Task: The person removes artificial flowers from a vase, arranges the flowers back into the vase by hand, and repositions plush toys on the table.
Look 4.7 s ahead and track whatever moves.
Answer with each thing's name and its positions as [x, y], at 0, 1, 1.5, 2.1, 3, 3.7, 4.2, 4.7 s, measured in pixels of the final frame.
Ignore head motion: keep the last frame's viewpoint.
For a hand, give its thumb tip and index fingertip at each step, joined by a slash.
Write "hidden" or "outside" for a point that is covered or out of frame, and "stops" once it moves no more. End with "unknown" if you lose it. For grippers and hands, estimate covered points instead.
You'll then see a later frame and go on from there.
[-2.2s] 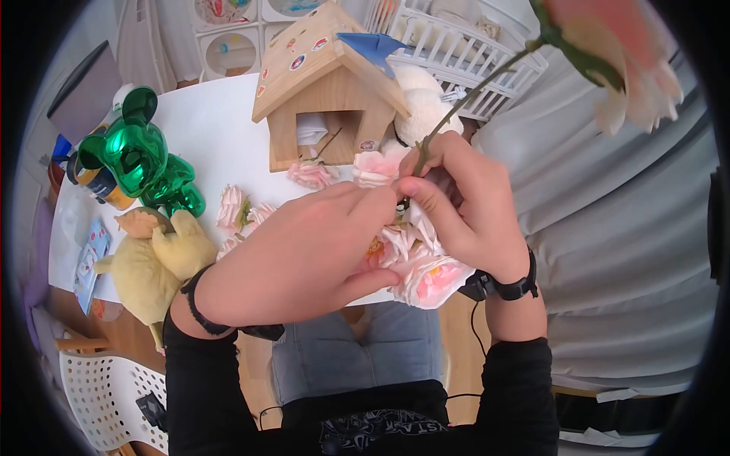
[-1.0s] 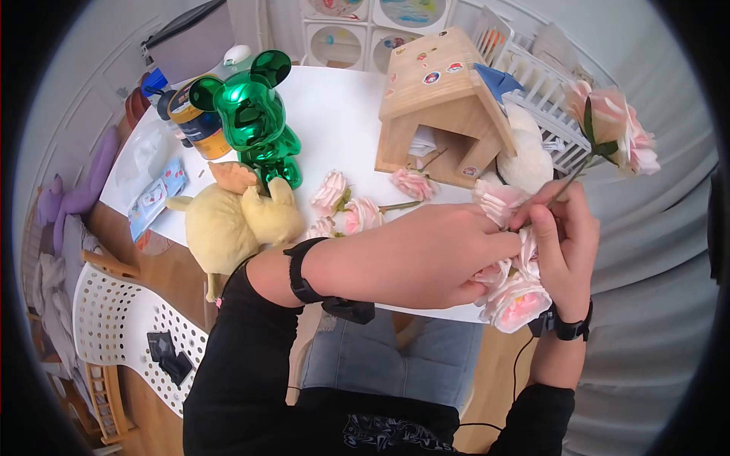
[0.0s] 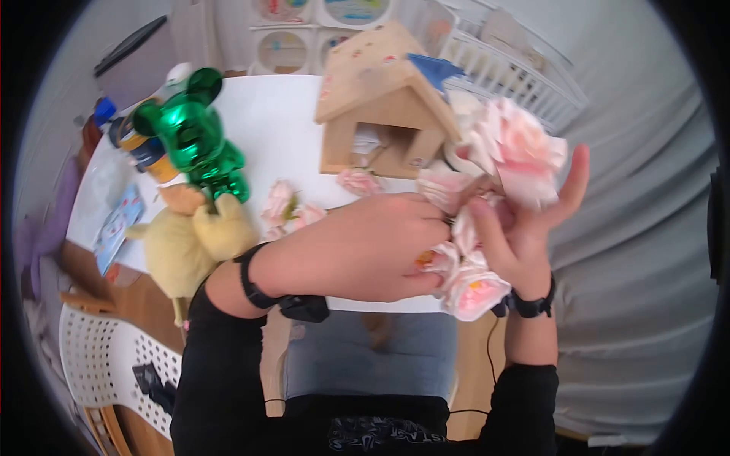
large pink artificial rose: [516, 150] [468, 202] [477, 206] [451, 208] [436, 203] [454, 194] [444, 189] [446, 220]
glass vase with pink flowers: [459, 251] [459, 271] [460, 270] [458, 268] [456, 264] [468, 250] [459, 243] [453, 245]
left hand: [427, 275]/[429, 251] [438, 282]/[452, 251] [430, 286]/[447, 249] [429, 280]/[445, 249] [414, 279]/[397, 253] [424, 242]/[440, 220] [415, 202]/[427, 202] [427, 203]/[461, 188]
right hand: [473, 202]/[521, 144] [473, 225]/[483, 204] [489, 229]/[490, 200] [462, 229]/[460, 208] [458, 220]/[455, 207] [524, 215]/[532, 193] [481, 214]/[489, 169] [419, 303]/[423, 271]

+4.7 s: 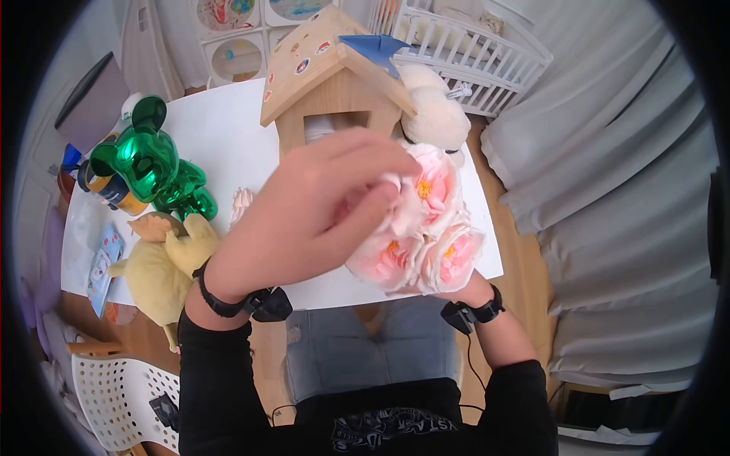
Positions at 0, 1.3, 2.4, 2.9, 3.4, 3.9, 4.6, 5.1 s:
large pink artificial rose: [394, 203] [453, 189] [425, 183] [422, 203] [418, 188] [424, 191] [409, 181] [418, 161]
pink artificial peony: [273, 217] [273, 217] hidden hidden hidden [578, 201] [503, 291] [439, 292]
glass vase with pink flowers: [416, 226] [402, 189] [381, 202] [376, 198] [414, 218] [423, 228] [406, 229] [393, 221]
left hand: [368, 188]/[405, 165] [414, 258]/[446, 216] [428, 247]/[423, 212] [416, 243]/[451, 231] [403, 248]/[421, 224] [394, 234]/[422, 221] [367, 234]/[406, 211] [368, 222]/[405, 199]
right hand: [397, 289]/[395, 257] [350, 202]/[341, 180] [372, 202]/[366, 185] [372, 202]/[366, 187] [383, 196]/[377, 186] [503, 216]/[496, 207] [430, 234]/[440, 223] [407, 237]/[420, 219]

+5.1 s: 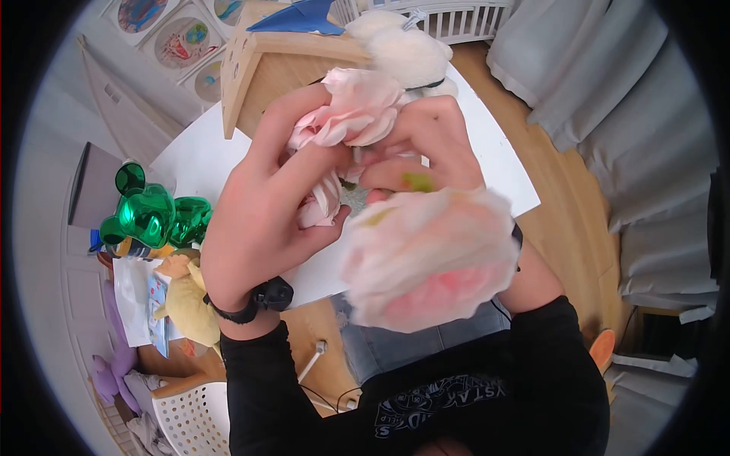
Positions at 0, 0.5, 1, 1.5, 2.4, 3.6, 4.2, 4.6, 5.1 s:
large pink artificial rose: [351, 111] [331, 112] [324, 117] [330, 104] [350, 81] [363, 119] [330, 48] [311, 43] [301, 45]
pink artificial peony: [428, 256] [467, 175] [420, 189] [402, 197] [318, 205] [349, 229] hidden hidden hidden
glass vase with pink flowers: [348, 188] [352, 190] [336, 187] [335, 187] [365, 170] [357, 170] [355, 119] [362, 114] [361, 107]
left hand: [326, 198]/[345, 160] [324, 208]/[341, 137] [320, 208]/[346, 145] [336, 206]/[351, 149] [333, 209]/[324, 119] [293, 157]/[299, 108] [255, 124]/[248, 89] [277, 141]/[282, 84] [285, 128]/[300, 82]
right hand: [374, 200]/[378, 176] [367, 151]/[369, 100] [366, 185]/[351, 118] [414, 244]/[459, 208] [404, 183]/[410, 138] [403, 204]/[362, 161] [386, 168]/[341, 136] [371, 170]/[327, 137] [376, 171]/[330, 136]

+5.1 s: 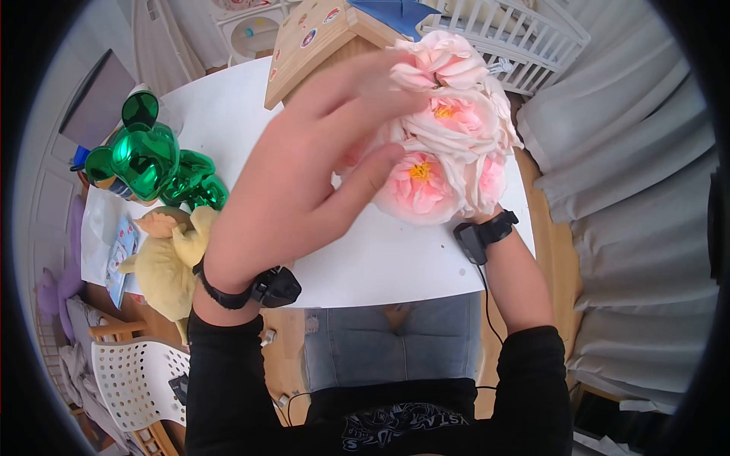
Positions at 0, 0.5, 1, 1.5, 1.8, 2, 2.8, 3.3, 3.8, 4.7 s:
large pink artificial rose: [439, 63] [409, 60] [406, 74] [412, 76] [468, 103] stops
small pink artificial rose: hidden hidden hidden [353, 161] [365, 163] [359, 157] [290, 183] [328, 164] [355, 174] [398, 191]
glass vase with pink flowers: [445, 148] [432, 142] [432, 146] [434, 149] [434, 149] [433, 148] [451, 154] [459, 157] [477, 156] [504, 155]
left hand: [375, 143]/[417, 102] [347, 118]/[382, 72] [349, 133]/[407, 68] [320, 156]/[324, 145] [362, 168]/[369, 154] [353, 169]/[366, 153] [287, 196]/[323, 160] [311, 154]/[332, 135] unknown
right hand: [419, 209]/[384, 153] [428, 211]/[394, 154] [426, 220]/[389, 164] [441, 218]/[405, 161] [442, 212]/[404, 157] [442, 218]/[404, 164] unknown

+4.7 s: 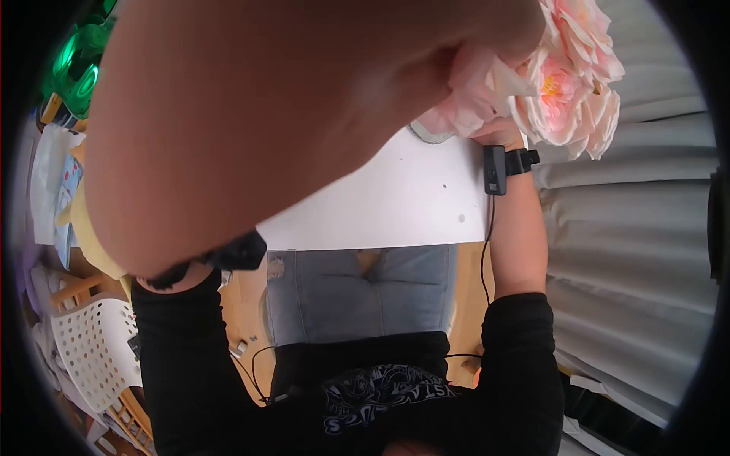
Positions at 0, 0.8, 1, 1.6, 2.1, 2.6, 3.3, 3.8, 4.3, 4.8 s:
small pink artificial rose: [473, 91] [511, 37] [519, 49] [503, 49] [492, 102] [478, 90] [465, 88] [456, 108] [448, 111] [442, 113]
glass vase with pink flowers: [525, 103] [482, 100] [467, 104] [463, 109] [545, 105] [534, 93] [531, 99] [526, 104] [514, 99] [511, 99]
left hand: [471, 56]/[518, 52] [404, 71]/[459, 44] [428, 30]/[469, 9] [404, 43]/[445, 12] [461, 86]/[506, 57] [475, 67]/[517, 46] [505, 72]/[539, 26] [473, 78]/[512, 55] [464, 112]/[508, 94] [469, 81]/[508, 70]
right hand: [454, 89]/[435, 62] [476, 129]/[461, 71] [477, 126]/[451, 70] [479, 132]/[439, 71] [475, 37]/outside [508, 10]/outside [491, 18]/outside [477, 29]/outside [466, 42]/[445, 10] [456, 70]/[434, 35]

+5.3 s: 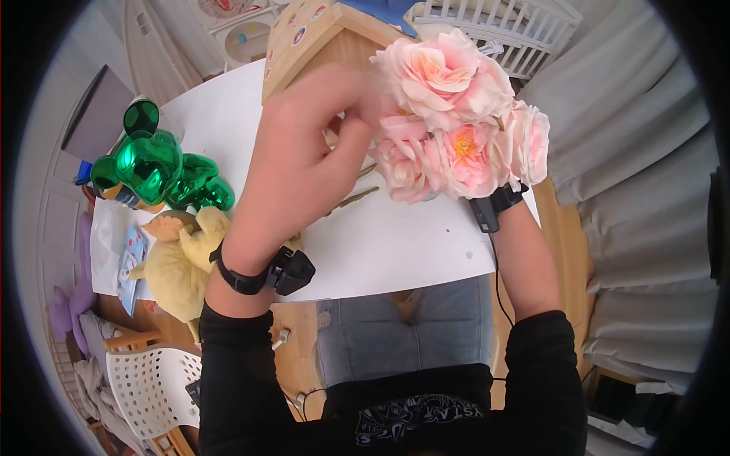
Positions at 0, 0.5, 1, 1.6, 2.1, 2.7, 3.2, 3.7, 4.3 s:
large pink artificial rose: [443, 78] [423, 62] [401, 55] [431, 59] [490, 75] [644, 169] [657, 197] [661, 277] [649, 357]
small pink artificial rose: [405, 160] [386, 146] [340, 122] hidden hidden hidden hidden hidden hidden
pale pink artificial flower: [291, 242] [291, 242] [291, 242] [291, 242] [291, 242] hidden hidden [533, 29] [546, 430]
glass vase with pink flowers: [462, 142] [446, 135] [420, 137] [426, 148] [410, 179] [411, 196] [401, 189] [435, 196] [444, 195]
left hand: [355, 120]/[366, 114] [345, 159]/[342, 158] [341, 107]/[334, 74] [399, 146]/[369, 134] [362, 130]/[375, 99] [433, 259]/[445, 189] [380, 265]/[417, 212] [389, 243]/[418, 197] [398, 233]/[427, 193]
right hand: [410, 154]/[390, 130] [412, 160]/[390, 138] [409, 195]/[388, 168] [432, 195]/[405, 168] [395, 185]/[375, 150] [402, 168]/[388, 133] [417, 167]/[401, 149] [500, 177]/[495, 149] [451, 320]/[441, 298]

